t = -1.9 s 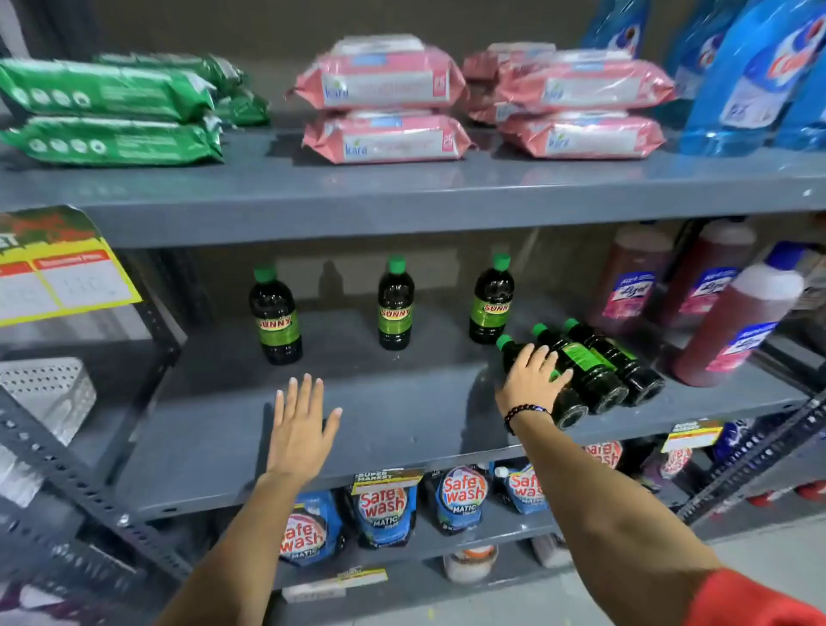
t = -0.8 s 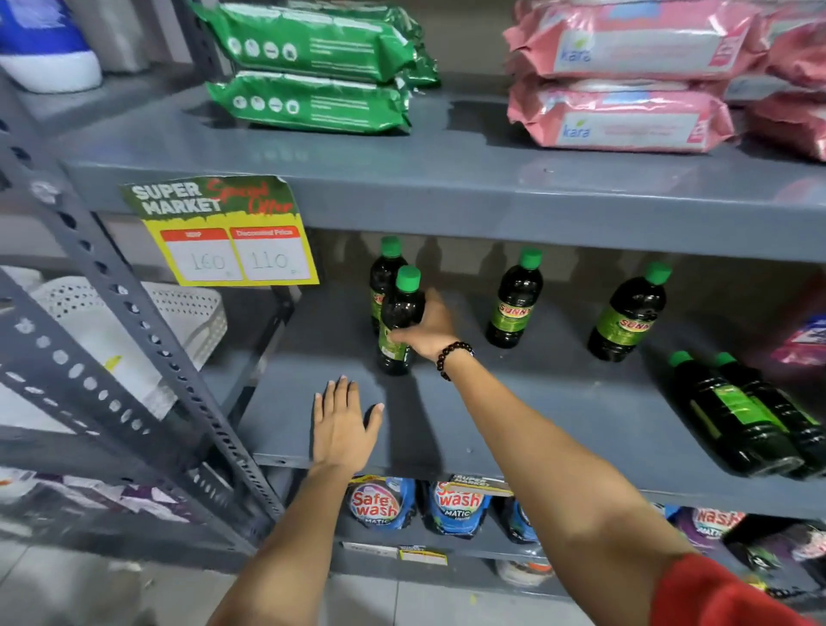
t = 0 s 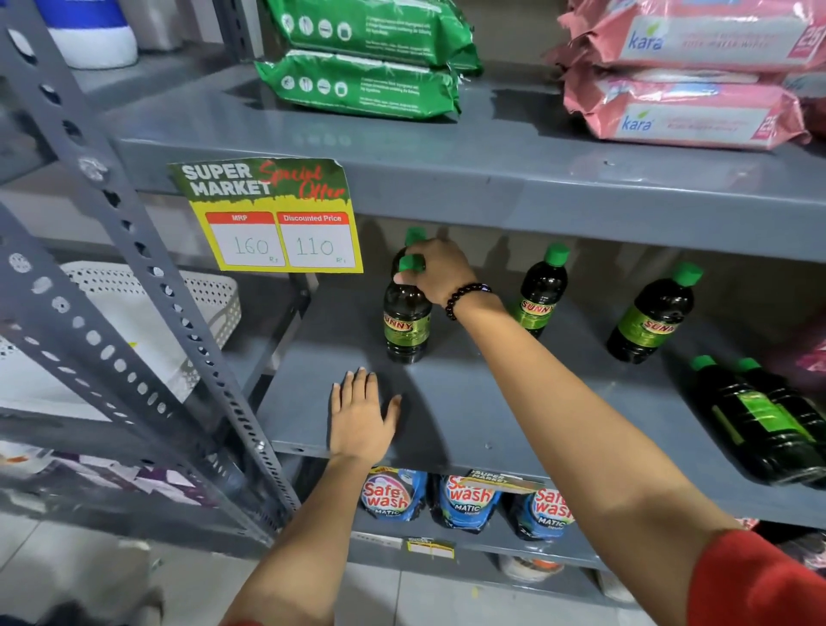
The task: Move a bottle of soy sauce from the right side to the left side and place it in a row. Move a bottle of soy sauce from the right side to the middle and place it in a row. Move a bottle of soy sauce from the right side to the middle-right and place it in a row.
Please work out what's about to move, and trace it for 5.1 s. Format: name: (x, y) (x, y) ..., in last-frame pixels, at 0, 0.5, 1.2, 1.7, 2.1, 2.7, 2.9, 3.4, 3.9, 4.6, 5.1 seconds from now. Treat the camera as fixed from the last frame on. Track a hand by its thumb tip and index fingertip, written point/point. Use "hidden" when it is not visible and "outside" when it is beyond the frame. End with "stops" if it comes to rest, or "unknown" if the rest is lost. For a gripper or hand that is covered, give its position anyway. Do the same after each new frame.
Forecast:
dark bottle with green cap: (754, 423) (754, 423) (748, 414) (640, 357) (557, 336) (542, 330) stops
dark bottle with green cap: (790, 407) (790, 407) (790, 407) (790, 407) (790, 407) (790, 407) (790, 407) (790, 407) (793, 427) (707, 357) (670, 347)
left hand: (396, 393)/(369, 374) (416, 401)/(391, 394) (505, 403)/(476, 391) (505, 402)/(478, 387) (505, 402)/(478, 389) (503, 403)/(478, 392) (504, 400)/(479, 389) (507, 402)/(478, 391) (529, 399)/(492, 392) stops
right hand: (397, 276)/(406, 258) (447, 267)/(462, 250) (765, 420)/(787, 406) (618, 385)/(636, 355) (549, 367)/(564, 330) (543, 301)/(551, 268) (543, 296)/(550, 276) (607, 302)/(622, 294) (747, 418)/(790, 395) (684, 351)/(720, 338) (661, 300)/(709, 293)

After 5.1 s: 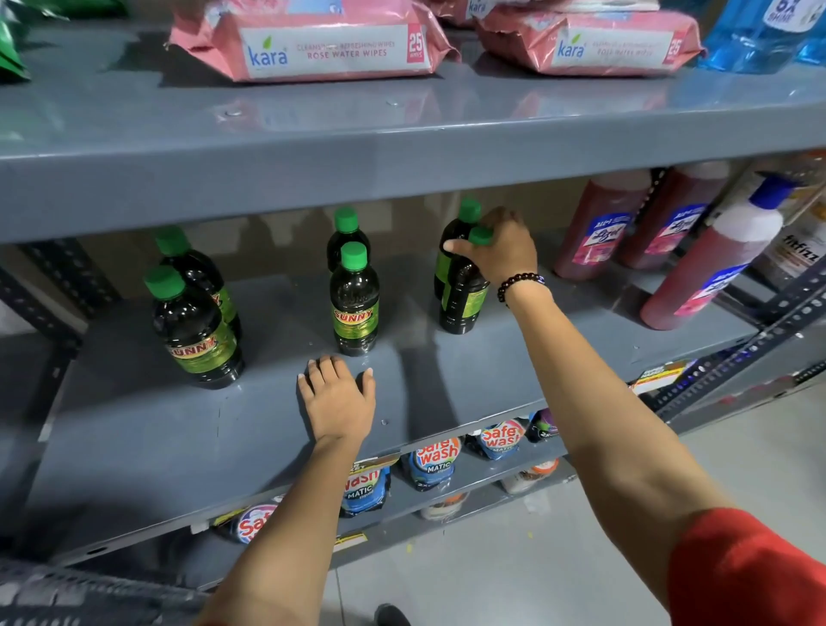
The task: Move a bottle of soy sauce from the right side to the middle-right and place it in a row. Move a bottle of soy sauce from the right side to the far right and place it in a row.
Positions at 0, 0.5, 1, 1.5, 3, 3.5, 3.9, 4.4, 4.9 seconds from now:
dark bottle with green cap: (355, 301) (355, 301) (355, 301) (355, 301) (355, 301) (356, 297) (362, 311) (387, 359) (371, 368)
dark bottle with green cap: (466, 284) (475, 286) (473, 287) (478, 287) (529, 337) stops
left hand: (365, 375)/(336, 380) (365, 376)/(334, 380) (366, 375)/(336, 380) (365, 376)/(336, 382) (355, 377)/(325, 371) (287, 410)/(254, 407) (282, 410)/(256, 410) (281, 415)/(256, 417) (234, 432)/(207, 427)
right hand: (448, 241)/(487, 223) (475, 237)/(482, 217) (478, 252)/(474, 220) (463, 269)/(506, 239) (509, 352)/(547, 353) (333, 336)/(380, 298) (346, 343)/(376, 319) (365, 397)/(395, 354) (331, 374)/(373, 346)

